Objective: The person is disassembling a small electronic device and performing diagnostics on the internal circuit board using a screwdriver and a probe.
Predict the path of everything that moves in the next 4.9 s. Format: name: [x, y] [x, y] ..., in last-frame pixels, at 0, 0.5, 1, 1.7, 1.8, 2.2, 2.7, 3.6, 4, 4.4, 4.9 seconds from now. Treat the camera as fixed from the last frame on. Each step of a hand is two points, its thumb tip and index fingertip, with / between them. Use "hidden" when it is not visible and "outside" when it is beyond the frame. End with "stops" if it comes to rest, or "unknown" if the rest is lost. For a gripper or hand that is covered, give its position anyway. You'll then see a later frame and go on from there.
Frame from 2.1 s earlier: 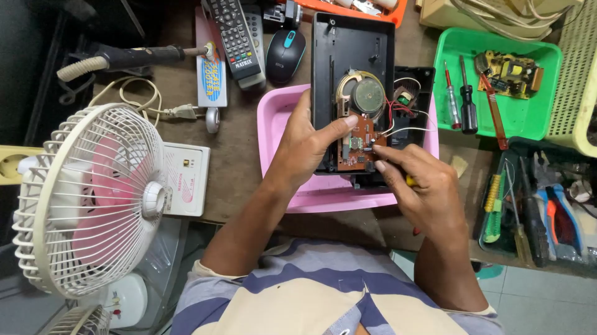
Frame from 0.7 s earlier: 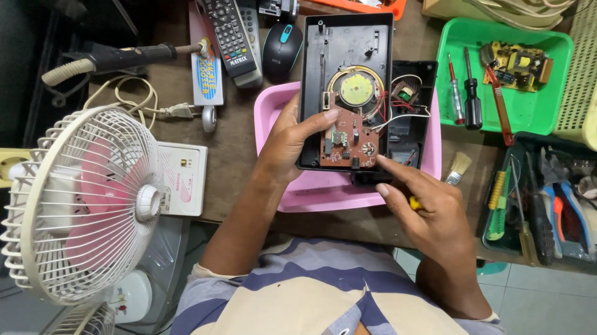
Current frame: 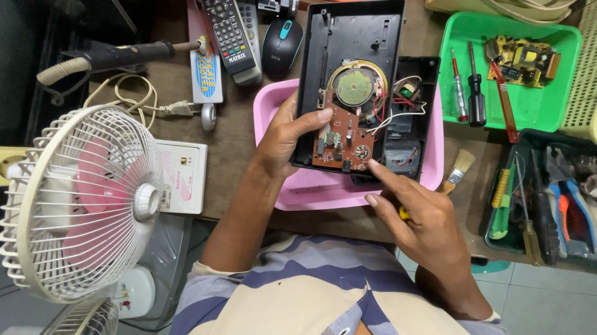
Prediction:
black casing half with speaker and brown circuit board: [348, 90] [347, 89] [347, 91] [342, 90] [341, 90] [345, 92] [348, 94] [341, 93] [351, 99] [357, 101] [361, 100]
yellow-handled screwdriver: [405, 213] [407, 208] hidden hidden hidden hidden hidden [398, 173] [400, 173] [404, 187] [407, 176]
left hand: [331, 113]/[327, 97] [335, 111]/[328, 89] [339, 121]/[328, 86] [337, 118]/[330, 87] [335, 118]/[329, 92] [337, 120]/[330, 92] [341, 126]/[334, 93] [340, 120]/[325, 84] [344, 132]/[331, 90] [330, 124]/[344, 96] [349, 149]/[346, 107]
right hand: [371, 197]/[367, 160] [373, 193]/[369, 159] [377, 184]/[359, 155] [372, 185]/[352, 153] [373, 183]/[356, 151] [377, 177]/[358, 146] [381, 184]/[362, 141] [370, 169]/[385, 128] [376, 167]/[374, 139] [401, 160]/[380, 135] [389, 165]/[384, 136]

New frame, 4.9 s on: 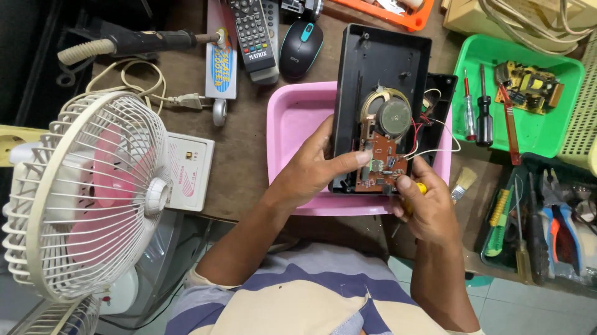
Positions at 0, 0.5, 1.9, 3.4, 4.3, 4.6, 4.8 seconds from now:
black casing half with speaker and brown circuit board: [381, 112] [367, 115] [369, 118] [332, 123] [329, 127] stops
yellow-handled screwdriver: [417, 190] [410, 195] [409, 193] [452, 185] [454, 192] [457, 201] [471, 212]
left hand: [371, 160]/[369, 117] [362, 146]/[351, 124] [364, 157]/[352, 129] [340, 151]/[319, 140] [329, 154]/[293, 117] [321, 159]/[289, 117] [313, 162]/[290, 124]
right hand: [400, 178]/[396, 148] [388, 186]/[388, 153] [381, 183]/[379, 160] [430, 167]/[438, 149] [431, 173]/[436, 154] [432, 185]/[435, 163] [451, 197]/[460, 169]

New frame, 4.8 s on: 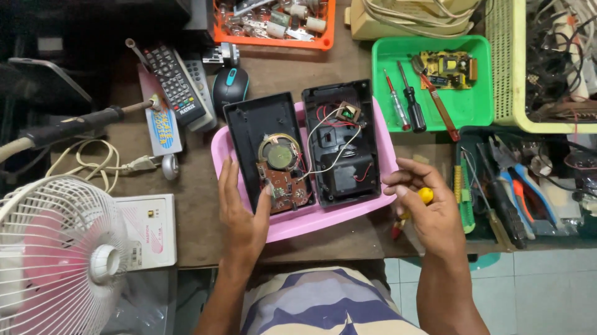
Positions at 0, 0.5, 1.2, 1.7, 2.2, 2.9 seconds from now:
black casing half with speaker and brown circuit board: [269, 154] [270, 155] [276, 154] [265, 145] [264, 127] [278, 160]
yellow-handled screwdriver: [422, 197] [403, 202] hidden hidden [389, 115] outside
left hand: [266, 189]/[233, 161] [275, 181]/[233, 148] [281, 170]/[233, 129] [272, 158]/[242, 120] [272, 145]/[243, 108] [283, 176]/[241, 132]
right hand: [399, 188]/[400, 159] [389, 199]/[382, 184] [350, 180]/[336, 152] [371, 148]/[362, 121] [367, 121]/[369, 101] outside

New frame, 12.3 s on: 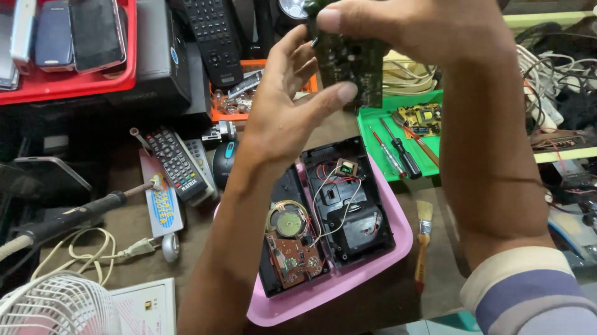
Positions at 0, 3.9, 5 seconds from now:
green circuit board: [349, 58] [118, 28] [155, 63]
loose cream cable: hidden [183, 20] [195, 32]
left hand: [350, 89]/[307, 28] outside [80, 27]/outside

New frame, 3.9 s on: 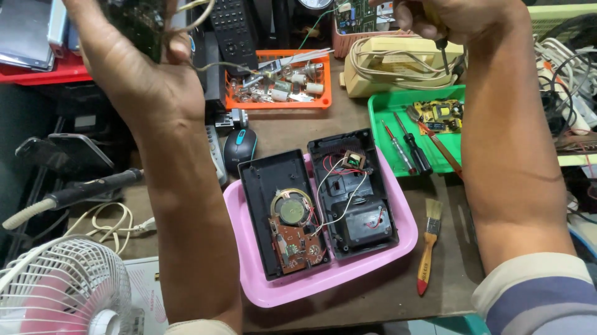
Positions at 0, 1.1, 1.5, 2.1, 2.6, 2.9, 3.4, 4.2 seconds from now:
yellow-handled screwdriver: hidden hidden hidden [467, 41] [408, 63] [365, 79] [372, 91] [367, 97]
green circuit board: [135, 20] [166, 54] [159, 105] [227, 102] [238, 69] [285, 84] [308, 104] [302, 94]
loose cream cable: [196, 13] [205, 24] [248, 65] [361, 36] hidden hidden hidden hidden
left hand: outside [95, 18]/outside [92, 102]/[188, 88] [185, 108]/[213, 96] [234, 93]/[236, 89] [283, 102]/[294, 99] [292, 113]/[297, 118] [271, 102]/[287, 94]

